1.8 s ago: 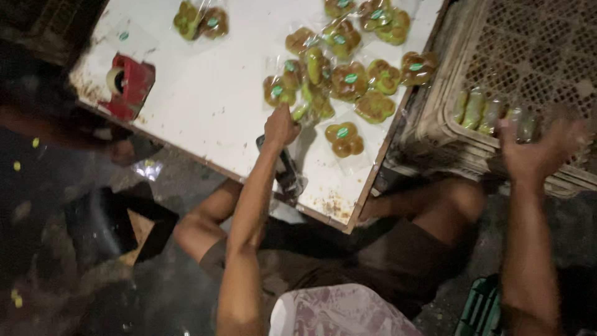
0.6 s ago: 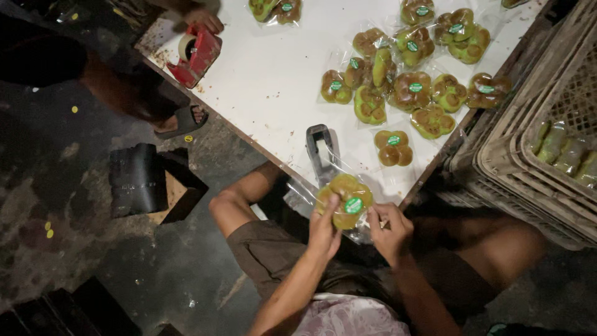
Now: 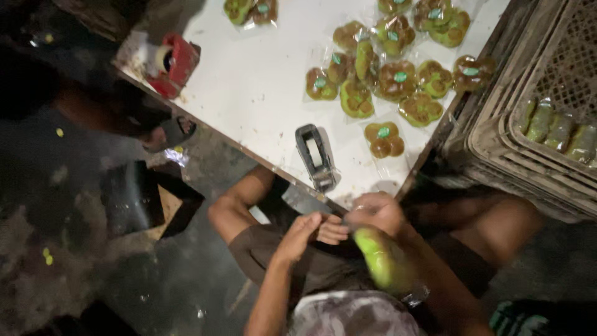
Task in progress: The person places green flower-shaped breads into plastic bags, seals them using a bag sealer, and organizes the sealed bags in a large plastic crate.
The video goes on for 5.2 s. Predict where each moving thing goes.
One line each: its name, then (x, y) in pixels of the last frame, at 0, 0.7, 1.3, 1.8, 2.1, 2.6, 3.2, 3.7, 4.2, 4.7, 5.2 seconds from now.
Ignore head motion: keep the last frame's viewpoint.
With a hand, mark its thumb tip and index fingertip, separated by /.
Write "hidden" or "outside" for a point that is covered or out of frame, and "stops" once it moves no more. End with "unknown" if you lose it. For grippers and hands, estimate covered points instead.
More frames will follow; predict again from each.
bagged green flower-shaped bread: (382, 259) (346, 219) (339, 231) (335, 241) (326, 226) (315, 208) (317, 208) (337, 208) (331, 141) stops
bagged green flower-shaped bread: (383, 140) (383, 140) (383, 140) (383, 140) (383, 140) (383, 140) (383, 140) (383, 140) (381, 130) (348, 200) (363, 267)
left hand: (330, 224)/(340, 226) (324, 191)/(341, 192) (348, 224)/(344, 210) (333, 213)/(330, 213) (326, 208)/(321, 206) (311, 205)/(315, 193) (334, 221)/(315, 191) (312, 202)/(326, 195) (320, 207)/(328, 199) (353, 209)/(350, 186) (330, 229)/(343, 234)
right hand: (345, 218)/(351, 219) (365, 184)/(368, 187) (356, 216)/(347, 207) (345, 212)/(351, 210) (337, 220)/(340, 212) (322, 168)/(328, 170) (336, 215)/(344, 217) (340, 209)/(343, 181) (358, 144)/(375, 120) (383, 174)/(384, 165) (342, 223)/(348, 224)

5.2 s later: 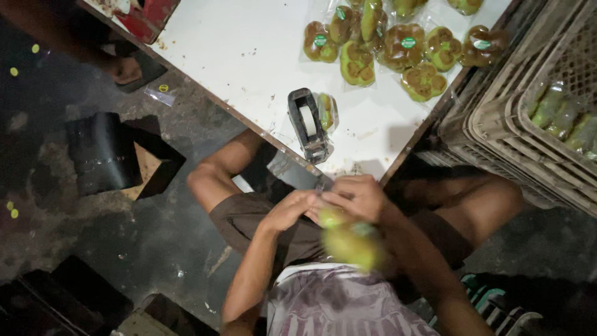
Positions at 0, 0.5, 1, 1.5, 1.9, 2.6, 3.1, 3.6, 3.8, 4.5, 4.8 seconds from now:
bagged green flower-shaped bread: (353, 243) (334, 196) (333, 191) (332, 197) (326, 199) (306, 175) (307, 167) (326, 189) (359, 107) (348, 106) (344, 106)
bagged green flower-shaped bread: (357, 63) (357, 63) (357, 63) (357, 63) (357, 63) (357, 63) (357, 63) (357, 63) (357, 63) (344, 89) (345, 165)
left hand: (319, 202)/(332, 207) (313, 168)/(330, 173) (325, 175)/(319, 157) (331, 182)/(328, 180) (324, 177)/(321, 179) (298, 176)/(302, 162) (316, 186)/(307, 159) (301, 172)/(318, 170) (297, 164)/(306, 153) (305, 162)/(304, 146) (344, 177)/(342, 158)
right hand: (332, 197)/(338, 198) (352, 163)/(356, 165) (340, 176)/(328, 170) (339, 174)/(341, 167) (331, 181)/(338, 187) (314, 138)/(321, 142) (333, 179)/(334, 182) (329, 191)/(331, 159) (349, 123)/(372, 104) (356, 114)/(360, 103) (357, 161)/(365, 127)

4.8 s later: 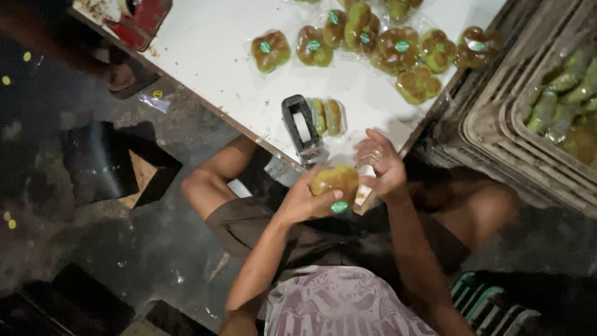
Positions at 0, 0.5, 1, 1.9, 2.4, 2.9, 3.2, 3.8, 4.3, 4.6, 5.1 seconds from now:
bagged green flower-shaped bread: (334, 189) (332, 225) (327, 203) (326, 220) (321, 212) (310, 191) (299, 186) (311, 193) (342, 146) (349, 114) (346, 107)
left hand: (337, 192)/(335, 173) (329, 227)/(337, 204) (310, 175)/(327, 174) (324, 197)/(322, 195) (314, 188)/(311, 191) (307, 193)/(302, 169) (285, 189)/(293, 176) (322, 208)/(315, 178) (293, 183)/(306, 171) (304, 182)/(317, 175) (314, 164)/(325, 161)
right hand: (350, 177)/(358, 143) (349, 180)/(346, 185) (345, 180)/(358, 164) (332, 187)/(332, 175) (324, 189)/(331, 195) (316, 181)/(323, 165) (308, 152)/(316, 154) (316, 204)/(329, 200) (348, 153)/(361, 137) (344, 139)/(360, 111) outside

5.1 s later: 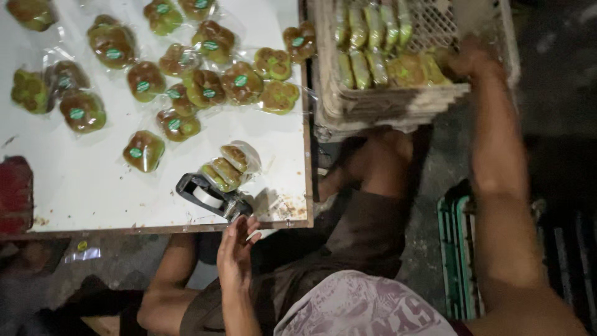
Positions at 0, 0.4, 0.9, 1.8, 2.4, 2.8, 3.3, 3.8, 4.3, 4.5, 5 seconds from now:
bagged green flower-shaped bread: (278, 97) (278, 97) (273, 92) (295, 255) (279, 240) (269, 250) (271, 250) (279, 259) (257, 257) (252, 235) (244, 240)
bagged green flower-shaped bread: (438, 67) (407, 69) (404, 69) (427, 65) stops
bagged green flower-shaped bread: (407, 71) (389, 67) (386, 67) (412, 66) stops
left hand: (231, 230)/(242, 218) (258, 188)/(260, 180) (277, 105)/(277, 83) (270, 250)/(280, 228) (252, 238)/(261, 226) (229, 249)/(245, 232) (259, 244)/(254, 238) (244, 253)/(240, 252) (230, 257)/(214, 258) (229, 256)/(223, 241) (224, 261)/(223, 244)
right hand: (438, 58)/(463, 29) (400, 80)/(419, 56) (399, 99)/(386, 71) (284, 234)/(283, 231) (273, 216)/(277, 217) (256, 238)/(255, 218) (263, 236)/(251, 219) (258, 249)/(253, 242) (249, 270)/(236, 241) (235, 247)/(235, 219) (259, 215)/(260, 214)

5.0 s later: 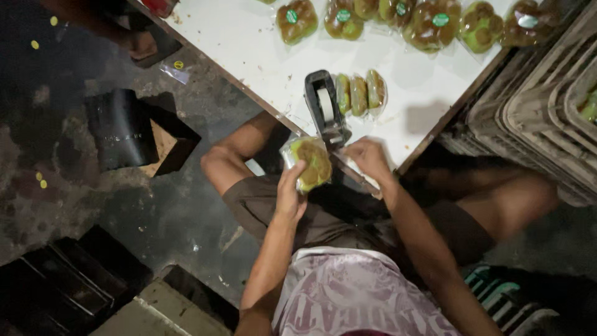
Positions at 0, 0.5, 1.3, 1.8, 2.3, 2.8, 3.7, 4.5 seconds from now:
bagged green flower-shaped bread: (309, 162) (328, 171) (390, 86) stops
bagged green flower-shaped bread: (432, 25) (432, 25) (432, 25) (432, 25) (432, 25) (432, 25) (432, 25) (359, 157)
left hand: (302, 165)/(305, 151) (328, 180)/(329, 155) (450, 147)/(454, 123) (563, 199)/(553, 181) (547, 199)/(566, 164) (243, 176)/(194, 168) (239, 156)/(199, 154) (377, 161)/(375, 140)
right hand: (344, 150)/(345, 149) (330, 169)/(344, 153) (418, 136)/(431, 113) (468, 184)/(486, 171) (464, 190)/(478, 163) (278, 161)/(283, 120) (269, 98)/(265, 63) (399, 169)/(412, 115)

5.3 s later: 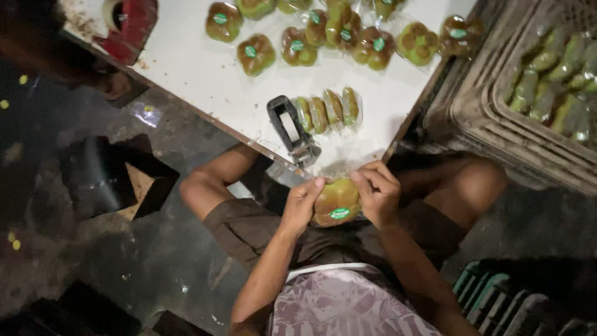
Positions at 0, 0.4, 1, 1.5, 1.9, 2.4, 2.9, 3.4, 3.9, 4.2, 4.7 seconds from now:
bagged green flower-shaped bread: (336, 202) (330, 215) (323, 228) (326, 220) (310, 212) (292, 189) (306, 184) (362, 110) (363, 100) stops
bagged green flower-shaped bread: (339, 24) (339, 24) (339, 24) (339, 24) (339, 24) (339, 24) (339, 24) (339, 24) (337, 22) (336, 148) (336, 225)
left hand: (324, 185)/(331, 185) (314, 185)/(332, 183) (329, 202)/(325, 200) (316, 194)/(314, 193) (308, 195)/(293, 186) (283, 188)/(285, 173) (318, 199)/(308, 170) (295, 117)/(302, 113) (345, 39)/(326, 32) (334, 163)/(327, 143) (316, 214)/(327, 193)
right hand: (352, 177)/(353, 176) (336, 191)/(346, 170) (334, 194)/(335, 178) (327, 190)/(329, 186) (317, 209)/(314, 188) (307, 160)/(312, 160) (314, 192)/(320, 192) (356, 127)/(381, 107) (354, 109)/(374, 99) (342, 141)/(346, 123) (344, 178)/(349, 187)

